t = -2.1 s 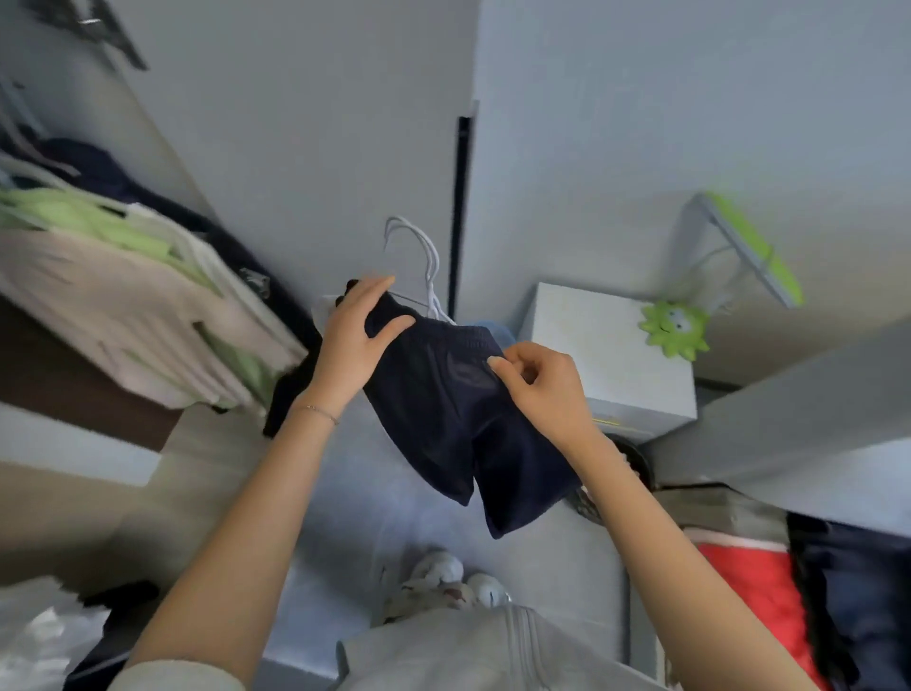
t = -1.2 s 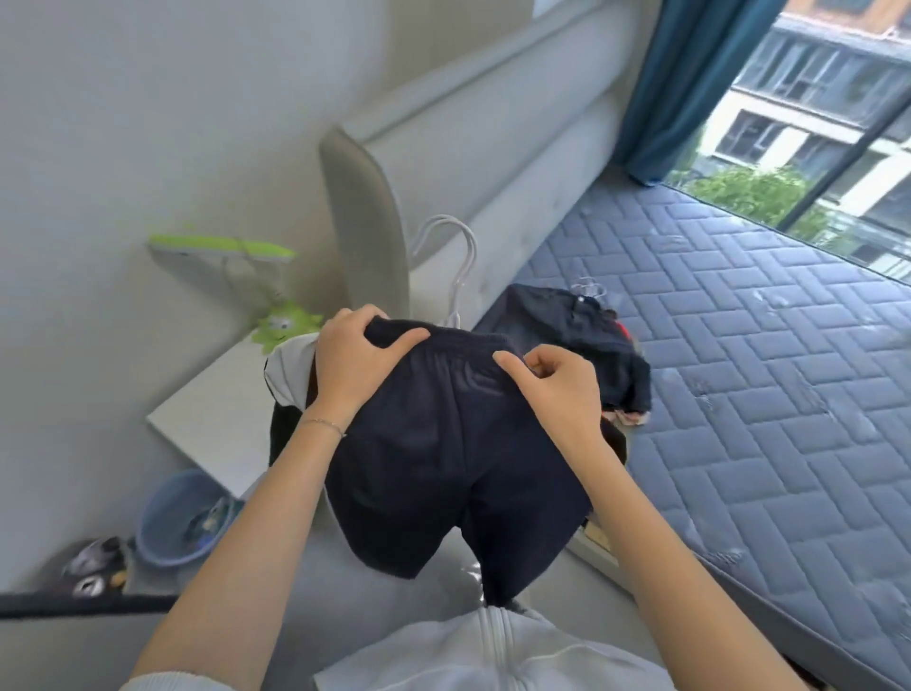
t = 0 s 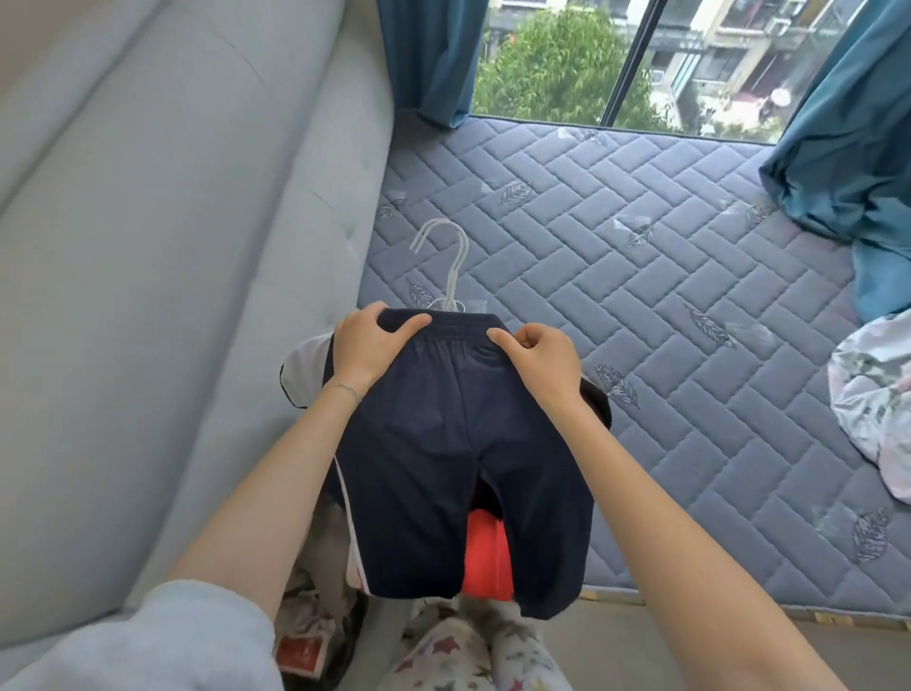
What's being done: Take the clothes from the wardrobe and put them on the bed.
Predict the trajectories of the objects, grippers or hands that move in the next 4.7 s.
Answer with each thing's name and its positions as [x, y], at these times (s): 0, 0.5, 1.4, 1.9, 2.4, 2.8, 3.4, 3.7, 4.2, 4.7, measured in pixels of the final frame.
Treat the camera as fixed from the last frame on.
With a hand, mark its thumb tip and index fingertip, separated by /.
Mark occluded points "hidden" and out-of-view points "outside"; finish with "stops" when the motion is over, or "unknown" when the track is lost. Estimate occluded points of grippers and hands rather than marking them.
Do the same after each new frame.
left hand: [429, 313]/[396, 335] [433, 326]/[413, 340] [374, 376]/[353, 353] outside/[109, 689] unknown
right hand: [493, 326]/[519, 359] [473, 331]/[489, 347] [440, 365]/[449, 334] [295, 596]/[274, 534] outside unknown

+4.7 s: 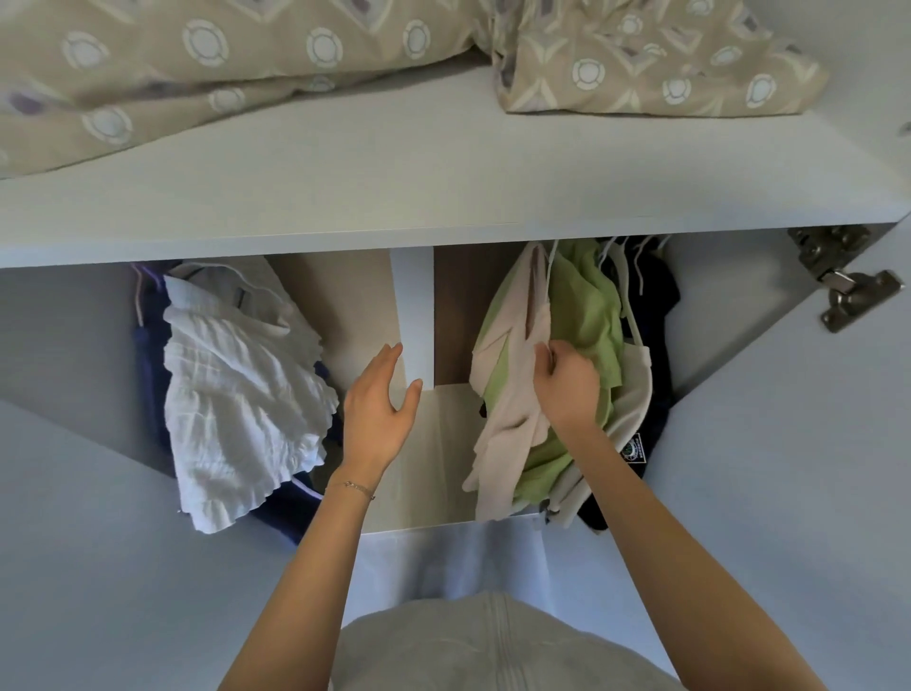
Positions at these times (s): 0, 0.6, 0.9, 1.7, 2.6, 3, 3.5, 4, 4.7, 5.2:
pale pink knit top: [512, 373] [443, 378] [400, 394] [417, 390] [521, 433] [605, 575] outside outside hidden hidden
white ruffled skirt: [242, 392] [250, 394] [243, 398] [286, 407] [455, 533] outside outside outside hidden hidden
left hand: [418, 378]/[399, 343] [224, 348]/[181, 325] [201, 334]/[202, 342] [284, 338]/[254, 350] [492, 426]/[489, 436] [596, 651]/[600, 644] outside outside unknown
right hand: [545, 348]/[550, 372] [432, 355]/[443, 384] [392, 364]/[406, 392] [389, 356]/[401, 384] [492, 494]/[492, 526] outside outside unknown

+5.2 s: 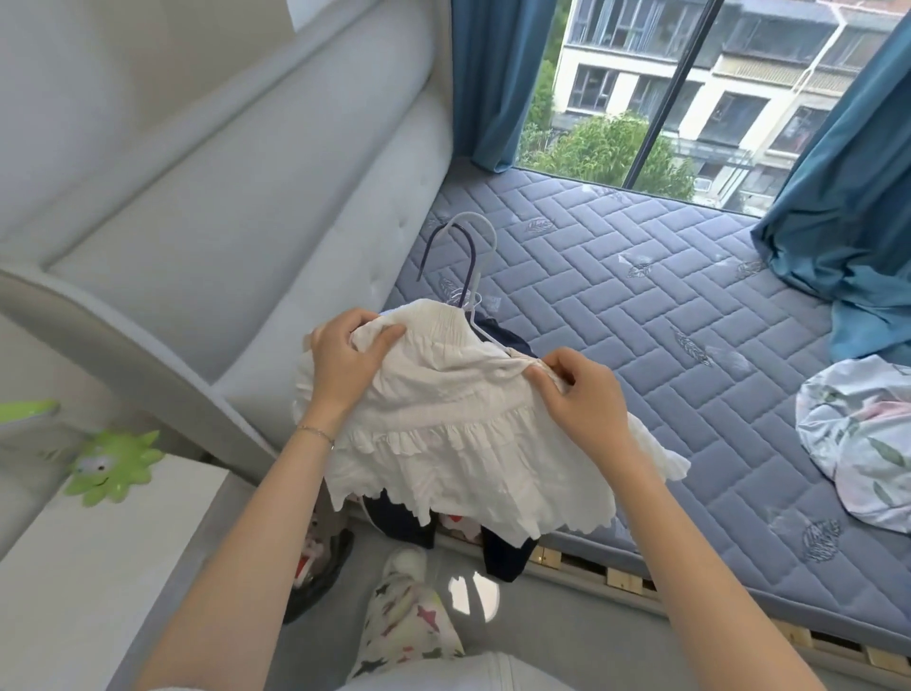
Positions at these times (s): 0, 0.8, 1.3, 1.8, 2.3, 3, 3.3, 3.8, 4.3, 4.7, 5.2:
pale pink knit top: hidden [511, 396] [519, 428] [494, 425] [494, 425] hidden hidden hidden hidden hidden hidden
white ruffled skirt: [463, 427] [443, 337] [443, 376] [429, 370] [429, 370] [429, 370] [429, 370] hidden hidden hidden hidden
left hand: [400, 324]/[383, 340] [427, 263]/[416, 273] [434, 302]/[428, 307] [421, 305]/[422, 295] [354, 318]/[341, 300] outside unknown
right hand: [532, 368]/[542, 378] [493, 285]/[500, 297] [489, 317]/[492, 325] [470, 310]/[475, 303] [416, 304]/[419, 285] outside outside unknown

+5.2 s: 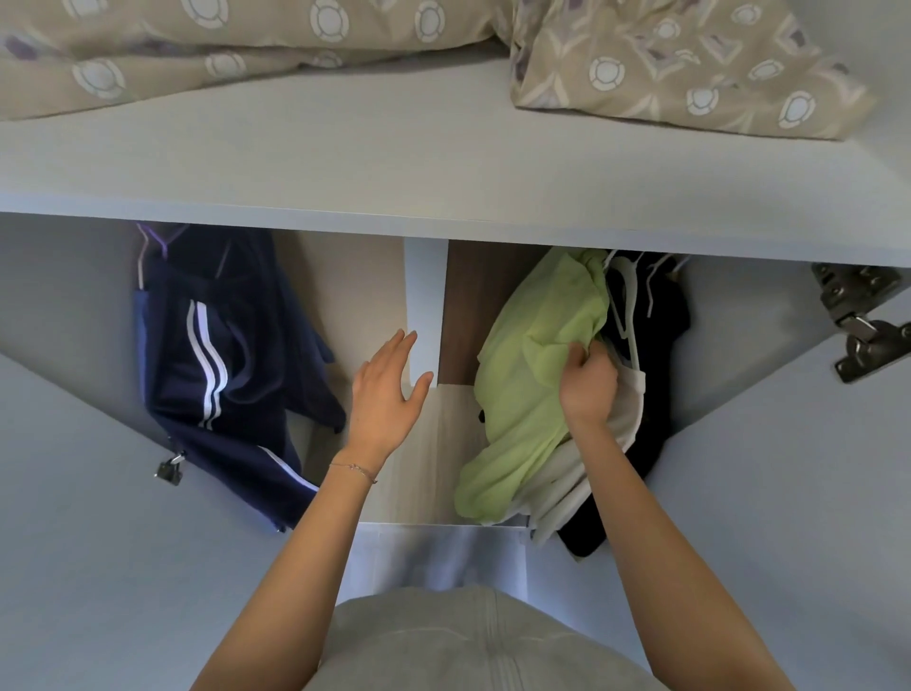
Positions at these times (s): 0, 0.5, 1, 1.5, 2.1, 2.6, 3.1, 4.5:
lime green hoodie: [534, 378] [527, 396] [465, 378] [412, 384] [398, 397] [432, 415] [471, 384] outside
navy track pants with double white stripes: [228, 356] [228, 356] [228, 356] [223, 363] [278, 376] [351, 408] [400, 460] outside
left hand: [429, 369]/[412, 332] [415, 368]/[401, 333] [282, 349]/[258, 318] [207, 320]/[169, 297] [238, 282]/[232, 271] [351, 351]/[352, 329] [398, 370]/[414, 379] outside
right hand: [579, 347]/[570, 362] [570, 335]/[563, 360] [448, 343]/[451, 376] [411, 338]/[412, 371] [397, 338]/[401, 368] [396, 349]/[400, 382] [388, 408]/[426, 411] outside

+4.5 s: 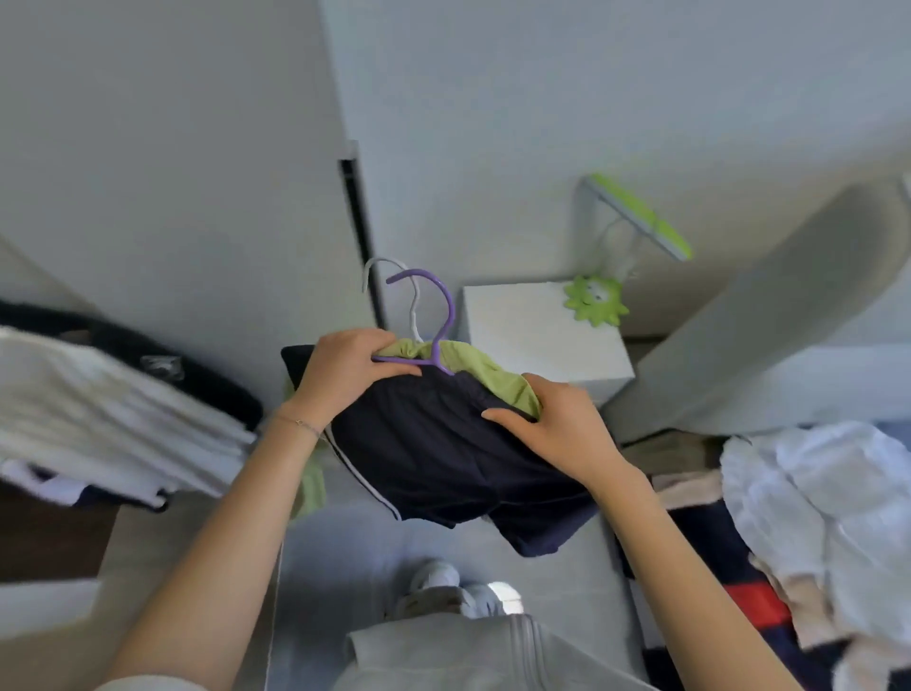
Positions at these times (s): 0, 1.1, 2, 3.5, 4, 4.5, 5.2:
lime green hoodie: [477, 370] outside outside [888, 492] stops
navy track pants with double white stripes: [448, 449] outside outside [897, 571] [897, 571] [897, 571] hidden
left hand: [431, 372]/[385, 370] outside outside outside outside [740, 465]/[718, 418] [246, 635]/[169, 617]
right hand: [490, 407]/[525, 413] outside outside outside outside [844, 466]/[841, 414] [373, 534]/[344, 478]

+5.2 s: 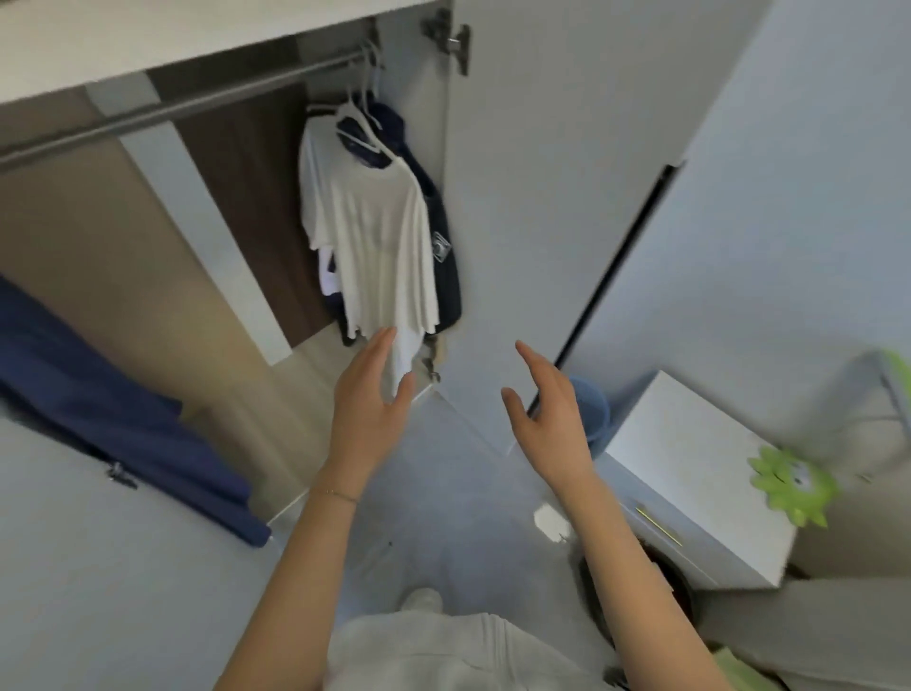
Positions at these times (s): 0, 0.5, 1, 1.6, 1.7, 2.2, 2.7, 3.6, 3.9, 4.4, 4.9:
white T-shirt: [373, 235] [373, 235] [373, 235] [373, 269] [373, 272] [372, 271] [359, 311] [337, 330] [345, 340] [362, 337] [378, 331]
navy and white zip jacket: [391, 142] [391, 142] [391, 142] [391, 142] [391, 142] [391, 142] [391, 142] [366, 211] [366, 206] [366, 193] [342, 171]
left hand: [401, 366]/[384, 323] [314, 293]/[290, 263] [319, 235]/[292, 213] [322, 218]/[297, 204] [325, 219]/[301, 205] [326, 189]/[307, 177] [334, 181]/[321, 190] [311, 204]/[305, 200] [305, 212]/[287, 208] [317, 200]/[301, 198] [329, 174]/[320, 172]
right hand: [499, 383]/[511, 338] [410, 285]/[412, 246] [392, 203]/[390, 171] [377, 156]/[383, 171] [375, 158]/[383, 175] [373, 152]/[373, 169] [360, 209]/[365, 222] [376, 153]/[384, 165] [373, 148]/[386, 153] [365, 138]/[383, 150] [348, 184]/[365, 200]

